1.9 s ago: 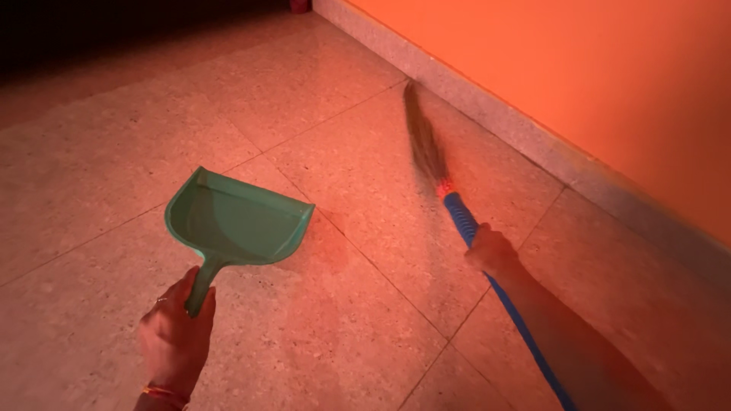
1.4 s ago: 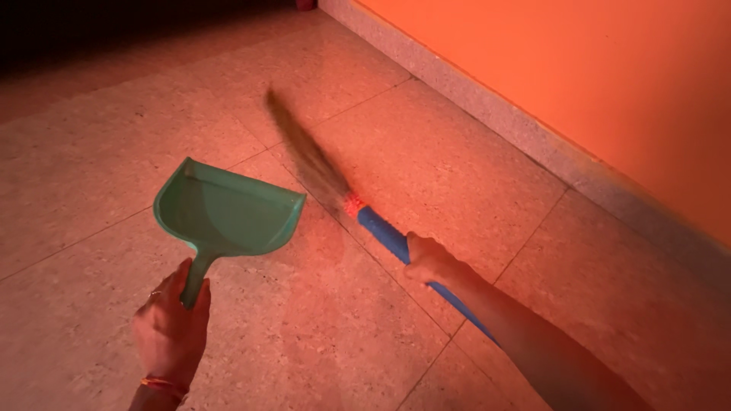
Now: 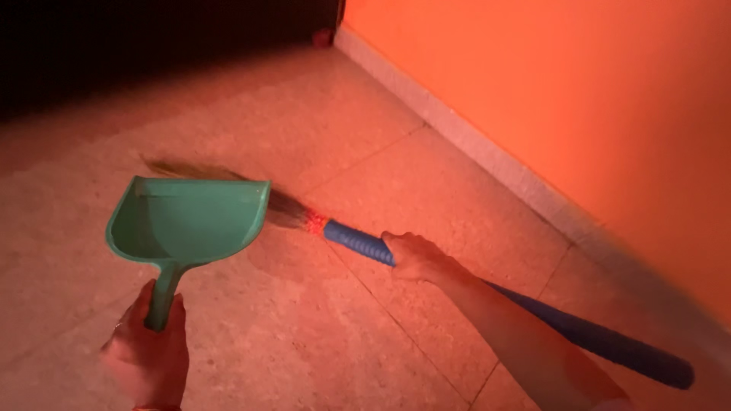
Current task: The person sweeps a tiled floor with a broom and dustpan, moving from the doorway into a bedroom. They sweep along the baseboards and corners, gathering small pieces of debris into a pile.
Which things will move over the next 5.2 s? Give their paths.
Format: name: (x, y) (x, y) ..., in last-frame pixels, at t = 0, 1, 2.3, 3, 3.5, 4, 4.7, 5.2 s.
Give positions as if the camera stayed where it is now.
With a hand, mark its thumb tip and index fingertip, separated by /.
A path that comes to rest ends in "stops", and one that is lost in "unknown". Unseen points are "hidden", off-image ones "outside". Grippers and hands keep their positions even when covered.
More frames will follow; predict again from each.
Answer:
green plastic dustpan: (186, 223) (246, 187) (189, 285) (233, 268) (230, 257) (229, 261) (228, 264) (209, 268)
grass broom with blue handle: (343, 235) (345, 195) (292, 230) (335, 193) (387, 158) (358, 186) (365, 192) (334, 199)
left hand: (177, 300)/(151, 282) (230, 241)/(214, 222) (176, 357)/(150, 340) (233, 334)/(206, 326) (230, 324)/(206, 315) (232, 323)/(208, 316) (230, 326)/(207, 319) (215, 333)/(189, 329)
right hand: (399, 267)/(388, 246) (383, 214)/(383, 210) (348, 240)/(335, 229) (377, 219)/(370, 205) (419, 193)/(417, 175) (396, 214)/(393, 200) (405, 220)/(402, 202) (386, 220)/(375, 203)

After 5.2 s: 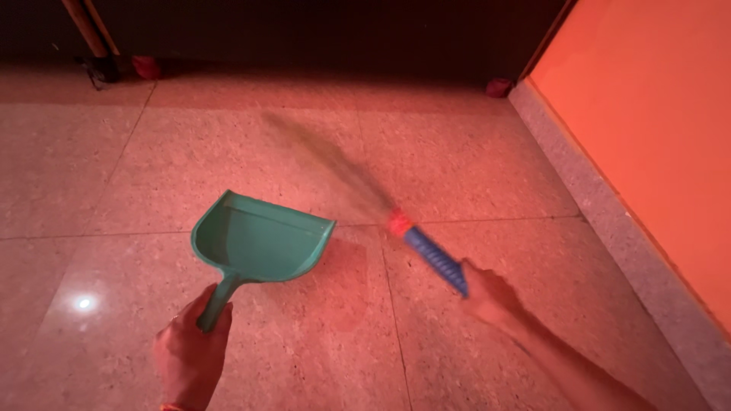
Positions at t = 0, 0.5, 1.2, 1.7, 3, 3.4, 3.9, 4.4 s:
green plastic dustpan: (260, 242) (257, 242) (258, 241) (258, 234) (280, 241) (273, 241) (267, 244) (260, 245)
grass broom with blue handle: (420, 243) (432, 269) (491, 266) (430, 296) (517, 256) (433, 256) (516, 237) (412, 238)
left hand: (228, 305)/(212, 287) (226, 307)/(210, 287) (226, 306)/(210, 286) (226, 299)/(209, 282) (245, 305)/(230, 283) (240, 308)/(226, 287) (234, 308)/(218, 287) (228, 310)/(212, 290)
right hand: (467, 298)/(465, 271) (464, 329)/(467, 306) (513, 325)/(522, 309) (486, 353)/(480, 325) (533, 311)/(543, 299) (465, 311)/(466, 293) (527, 291)/(540, 277) (441, 289)/(443, 271)

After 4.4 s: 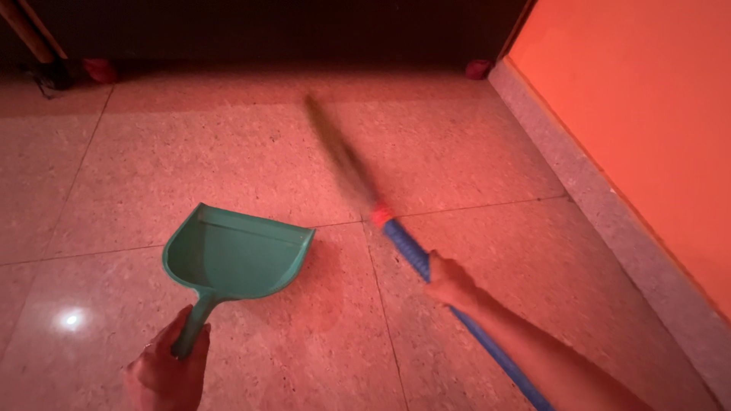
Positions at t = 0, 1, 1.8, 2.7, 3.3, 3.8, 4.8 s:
green plastic dustpan: (235, 257) (242, 255) (282, 211) (316, 185) (318, 145) (327, 115) (295, 116)
grass broom with blue handle: (397, 234) (400, 238) (473, 189) (533, 199) (428, 165) (493, 141) (421, 89)
left hand: (205, 330)/(186, 310) (213, 324)/(194, 304) (250, 269)/(233, 252) (280, 235)/(267, 212) (288, 188)/(277, 171) (298, 155)/(289, 139) (267, 152)/(258, 137)
right hand: (431, 285)/(432, 266) (434, 294)/(433, 274) (478, 235)/(484, 231) (545, 241)/(553, 229) (469, 200)/(466, 187) (509, 177)/(514, 174) (442, 131)/(447, 112)

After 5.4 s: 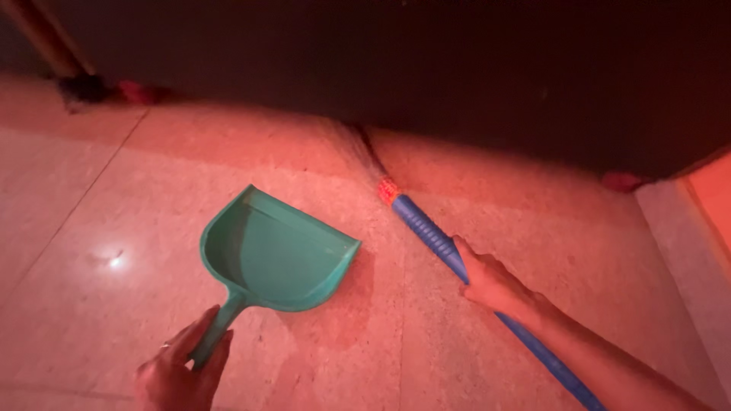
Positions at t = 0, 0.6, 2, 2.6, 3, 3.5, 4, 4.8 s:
green plastic dustpan: (275, 253) (246, 279) (112, 302) outside outside outside outside outside
grass broom with blue handle: (408, 210) (563, 207) (336, 231) (310, 232) (238, 310) (254, 274) (235, 281) (267, 280)
left hand: (225, 337)/(211, 310) (195, 370)/(174, 341) (59, 402)/(30, 376) outside outside outside outside outside
right hand: (464, 287)/(455, 232) (576, 278)/(590, 247) (416, 289)/(389, 241) (379, 313)/(374, 262) (335, 368)/(312, 311) (322, 344)/(313, 296) (329, 359)/(311, 303) (332, 365)/(323, 310)

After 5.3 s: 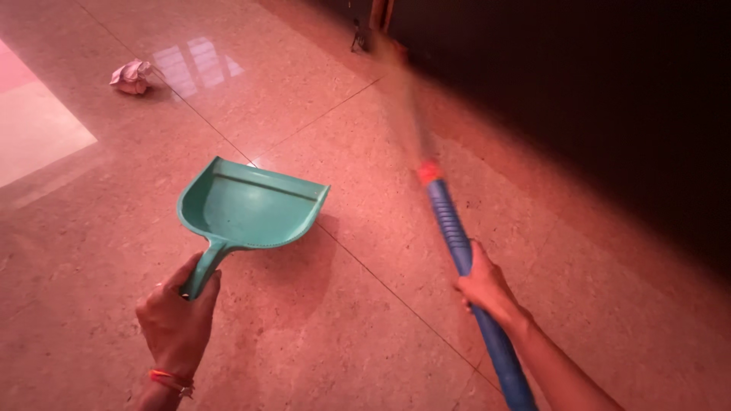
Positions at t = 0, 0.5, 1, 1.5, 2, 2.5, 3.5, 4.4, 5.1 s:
green plastic dustpan: (251, 208) (228, 199) (212, 200) (167, 193) (182, 192) (175, 195) (183, 196) (220, 194) (322, 187)
grass broom with blue handle: (439, 195) (344, 218) (342, 254) (334, 222) (294, 204) (311, 205) (432, 230) (461, 213) (456, 187)
left hand: (215, 273)/(197, 253) (196, 267)/(174, 248) (182, 267)/(159, 249) (141, 268)/(116, 255) (154, 267)/(130, 255) (146, 271)/(121, 259) (153, 270)/(128, 261) (186, 267)/(162, 254) (287, 244)/(271, 223)
right hand: (457, 282)/(463, 244) (369, 314)/(368, 273) (345, 360)/(371, 312) (311, 320)/(339, 281) (278, 302)/(296, 266) (289, 288)/(308, 256) (368, 284)/(388, 278) (431, 288)/(446, 274) (442, 256)/(450, 237)

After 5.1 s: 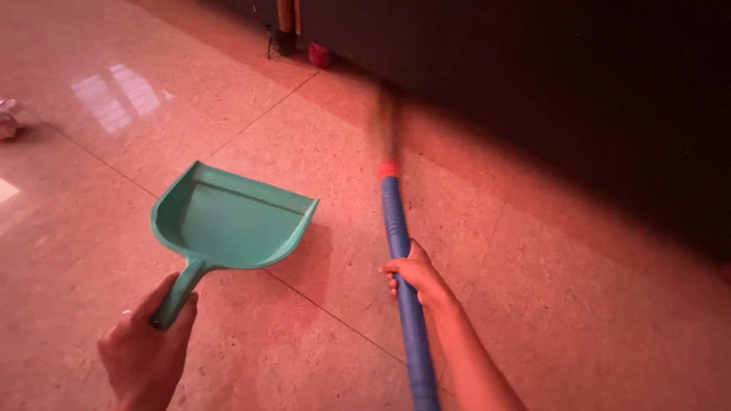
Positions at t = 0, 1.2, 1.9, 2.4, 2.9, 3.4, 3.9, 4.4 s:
green plastic dustpan: (231, 220) (287, 208) (266, 199) (290, 213) (305, 236) (244, 263) (47, 270) outside
grass broom with blue handle: (391, 192) (552, 180) (450, 161) (468, 212) (502, 264) (472, 244) (258, 250) (187, 400)
left hand: (193, 296)/(171, 274) (245, 276)/(230, 254) (228, 272)/(208, 252) (249, 285)/(234, 264) (256, 311)/(240, 284) (205, 340)/(187, 314) (58, 388)/(17, 362) outside
right hand: (386, 269)/(394, 246) (534, 220)/(547, 211) (488, 224)/(489, 186) (540, 290)/(524, 236) (559, 362)/(550, 308) (519, 333)/(512, 285) (342, 316)/(342, 263) (276, 381)/(275, 346)

